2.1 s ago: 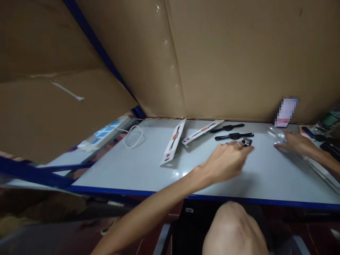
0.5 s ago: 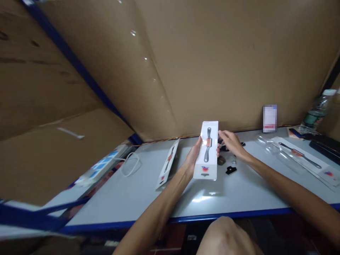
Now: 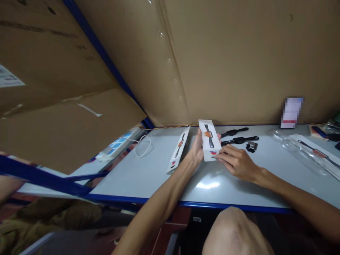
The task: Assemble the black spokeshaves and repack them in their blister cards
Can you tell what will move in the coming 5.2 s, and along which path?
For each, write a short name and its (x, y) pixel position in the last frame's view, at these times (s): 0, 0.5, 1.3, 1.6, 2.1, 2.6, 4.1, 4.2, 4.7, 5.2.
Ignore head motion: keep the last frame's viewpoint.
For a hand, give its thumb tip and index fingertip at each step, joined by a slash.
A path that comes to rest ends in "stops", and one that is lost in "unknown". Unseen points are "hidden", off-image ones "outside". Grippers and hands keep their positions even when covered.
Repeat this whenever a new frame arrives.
white and yellow printed backing card: (209, 140) (209, 140) (229, 178) (283, 183) outside outside (329, 161) stops
black spokeshave: hidden hidden (199, 136) (201, 137) (207, 137) (212, 136) (258, 134) (258, 134) (241, 134) (234, 133)
clear plastic blister shell: hidden hidden (202, 138) (204, 139) (211, 140) (213, 138) (214, 126) (214, 126) (202, 146) (202, 146)
left hand: (202, 129)/(218, 130) (201, 130)/(216, 131) (191, 132)/(207, 131) (191, 133)/(207, 131) (197, 132)/(211, 130) (204, 129)/(214, 130) (212, 133)/(207, 121) (212, 133)/(207, 121) (242, 144)/(239, 152) (233, 139)/(231, 147)
right hand: (219, 159)/(215, 160) (221, 159)/(220, 161) (272, 215)/(260, 209) outside outside outside (255, 120)/(251, 128) (254, 121)/(250, 129) (237, 131)/(237, 136) (237, 134)/(239, 137)

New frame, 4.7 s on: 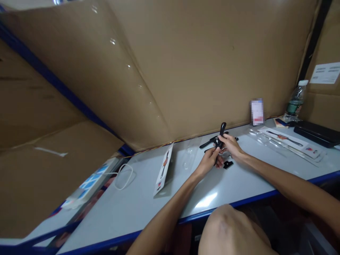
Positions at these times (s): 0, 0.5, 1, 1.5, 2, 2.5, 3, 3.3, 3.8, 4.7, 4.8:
black spokeshave: (220, 138) (214, 139) (219, 140) (215, 142) (217, 146) stops
left hand: (222, 146)/(222, 154) (214, 144)/(214, 152) (215, 148)/(218, 151) unknown
right hand: (217, 136)/(217, 140) (216, 138)/(219, 141) (216, 144)/(218, 144) (218, 144)/(214, 142) (221, 144)/(213, 146) (223, 144)/(216, 146) (223, 144)/(214, 146) (223, 143)/(214, 145) (219, 144)/(215, 144) (220, 148)/(213, 146) (219, 148)/(214, 144)

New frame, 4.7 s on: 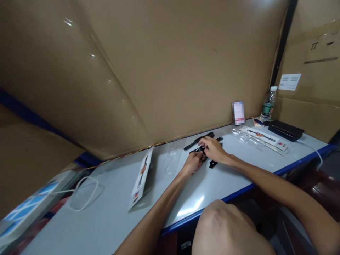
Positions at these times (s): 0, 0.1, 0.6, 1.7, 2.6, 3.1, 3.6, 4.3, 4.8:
black spokeshave: (203, 149) (204, 147) (204, 149) (204, 141) (210, 131) (198, 142) (199, 143) (203, 143) (203, 143)
left hand: (204, 150)/(203, 158) (204, 150)/(202, 158) (203, 152)/(202, 159) (195, 148)/(195, 157) (180, 142)/(182, 140) (187, 150)/(190, 145) (191, 153)/(197, 151) (150, 162)/(139, 164) (150, 164)/(147, 165)
right hand: (206, 148)/(199, 146) (204, 148)/(199, 145) (206, 149)/(202, 150) (216, 138)/(214, 139) (220, 135)/(217, 134) (213, 138)/(205, 139) (213, 138)/(207, 137) (219, 126)/(214, 126) (216, 130)/(212, 131)

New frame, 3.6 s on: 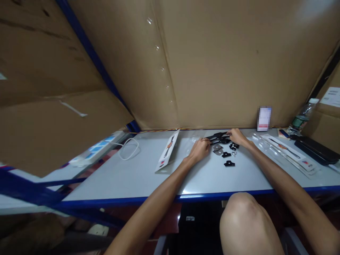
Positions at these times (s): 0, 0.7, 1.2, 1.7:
white and yellow printed backing card: (168, 150) (169, 150) (171, 149) (190, 136)
left hand: (208, 145)/(214, 145) (175, 142)/(167, 141) (175, 144)/(173, 144) (189, 125)/(196, 125)
right hand: (231, 137)/(226, 135) (240, 128)/(235, 126) (236, 131)/(232, 131) (202, 151)/(199, 148)

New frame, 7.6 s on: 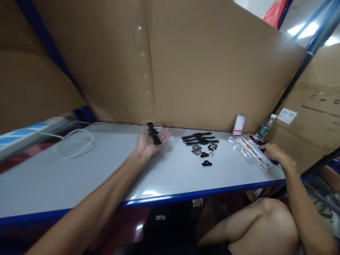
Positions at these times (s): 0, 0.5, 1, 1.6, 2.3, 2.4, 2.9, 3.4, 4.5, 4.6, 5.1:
black spokeshave: (154, 133) (196, 139) (203, 143) (201, 144) (206, 147) (206, 147) (205, 148) (206, 148) (209, 148) (209, 149) (222, 142)
clear plastic blister shell: (156, 135) (197, 136) (204, 141) (203, 143) (207, 144) (207, 144) (206, 144) (207, 145) (207, 148) (207, 149) (182, 118)
left hand: (143, 129)/(159, 128) (193, 129)/(200, 133) (206, 135)/(206, 138) (199, 138)/(207, 138) (206, 141)/(212, 143) (206, 141)/(211, 143) (206, 143)/(209, 145) (207, 144)/(209, 143) (206, 142)/(211, 144) (207, 141)/(211, 144) (183, 118)/(182, 118)
right hand: (267, 152)/(257, 147) (202, 145)/(200, 145) (201, 143)/(203, 147) (206, 149)/(204, 146) (204, 146)/(205, 150) (204, 146)/(205, 151) (203, 146)/(205, 151) (205, 146)/(205, 151) (207, 143)/(207, 150) (206, 145)/(207, 150) (220, 136)/(220, 140)

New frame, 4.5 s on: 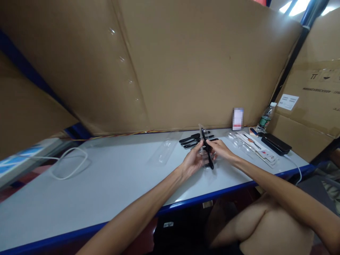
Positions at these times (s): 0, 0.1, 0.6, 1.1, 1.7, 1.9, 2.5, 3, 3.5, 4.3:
black spokeshave: (207, 147) (208, 148) (219, 140) (223, 139) (220, 142) (218, 144) (206, 151) (201, 141) (206, 151) (212, 156)
clear plastic blister shell: (205, 149) (204, 149) (174, 121) (164, 145) (156, 149) (153, 151) stops
left hand: (204, 141)/(209, 143) (204, 141)/(209, 143) (175, 120)/(176, 120) (177, 144)/(167, 143) (170, 137)/(162, 128) (194, 140)/(193, 137) (206, 149)/(203, 157) (202, 147)/(198, 152) (206, 155)/(207, 157) (211, 160)/(206, 161)
right hand: (205, 143)/(206, 150) (204, 145)/(206, 150) (216, 134)/(217, 138) (221, 134)/(221, 138) (218, 140)/(219, 142) (215, 141)/(215, 145) (212, 149)/(204, 147) (218, 142)/(213, 142) (212, 151)/(209, 146) (225, 152)/(223, 152)

